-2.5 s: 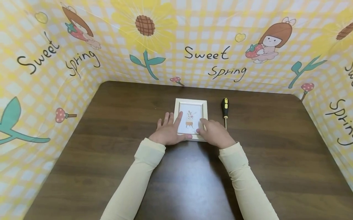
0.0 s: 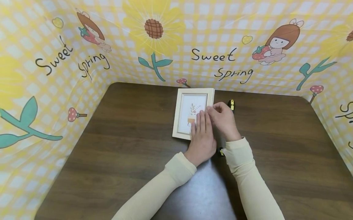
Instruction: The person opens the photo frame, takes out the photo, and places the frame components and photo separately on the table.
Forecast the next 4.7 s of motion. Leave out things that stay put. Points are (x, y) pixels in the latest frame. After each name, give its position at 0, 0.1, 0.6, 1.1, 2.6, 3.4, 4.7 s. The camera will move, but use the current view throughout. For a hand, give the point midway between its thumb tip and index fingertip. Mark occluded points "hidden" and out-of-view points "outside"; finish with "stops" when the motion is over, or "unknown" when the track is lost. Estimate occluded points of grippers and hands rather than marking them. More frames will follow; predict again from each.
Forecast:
white photo frame: (193, 114) (193, 114) (195, 111) (197, 112) (197, 112) (199, 111) (206, 117)
left hand: (204, 124) (205, 126) (203, 123) (183, 94) (190, 93) (195, 94) (207, 105)
right hand: (202, 108) (203, 109) (207, 111) (206, 114) (196, 126) (197, 104) (199, 109)

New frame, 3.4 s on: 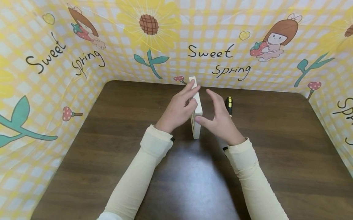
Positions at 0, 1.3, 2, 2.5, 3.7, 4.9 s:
white photo frame: (196, 109) (203, 116) (202, 118) (202, 120) (200, 118) (200, 117)
left hand: (191, 92) (204, 103) (196, 111) (192, 113) (178, 103) (173, 106)
right hand: (194, 102) (195, 107) (202, 105) (211, 103) (211, 108) (215, 110)

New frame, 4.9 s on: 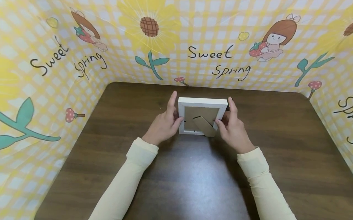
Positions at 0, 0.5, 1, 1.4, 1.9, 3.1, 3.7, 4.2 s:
white photo frame: (201, 117) (201, 117) (199, 117) (196, 117) (196, 121) (195, 133) stops
left hand: (174, 106) (175, 113) (174, 112) (172, 112) (173, 115) (176, 127) (179, 132) (177, 132)
right hand: (215, 110) (215, 113) (212, 111) (209, 110) (207, 113) (206, 125) stops

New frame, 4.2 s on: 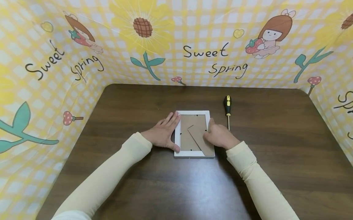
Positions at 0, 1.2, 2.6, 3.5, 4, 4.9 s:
black and yellow screwdriver: (228, 110) (228, 114) (229, 115) (234, 112) (235, 109) (238, 108)
right hand: (203, 124) (220, 100) (221, 100) (225, 92) (227, 87) (234, 86)

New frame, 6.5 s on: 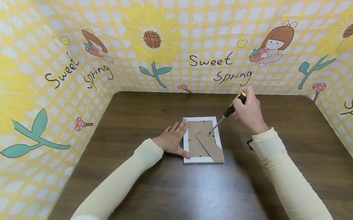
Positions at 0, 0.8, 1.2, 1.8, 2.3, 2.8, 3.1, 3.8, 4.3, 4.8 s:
black and yellow screwdriver: (228, 113) (215, 120) (213, 122) (214, 125) (214, 131) (215, 134) stops
right hand: (231, 97) (218, 106) (216, 108) (220, 113) (222, 121) (217, 134) stops

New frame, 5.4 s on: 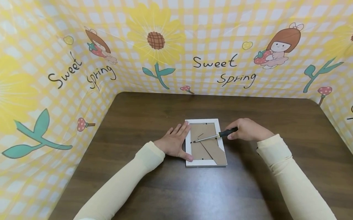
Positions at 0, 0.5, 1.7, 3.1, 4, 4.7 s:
black and yellow screwdriver: (220, 135) (218, 134) (216, 135) (205, 130) (200, 131) (197, 135)
right hand: (219, 135) (218, 134) (217, 136) (208, 126) (200, 125) (197, 125)

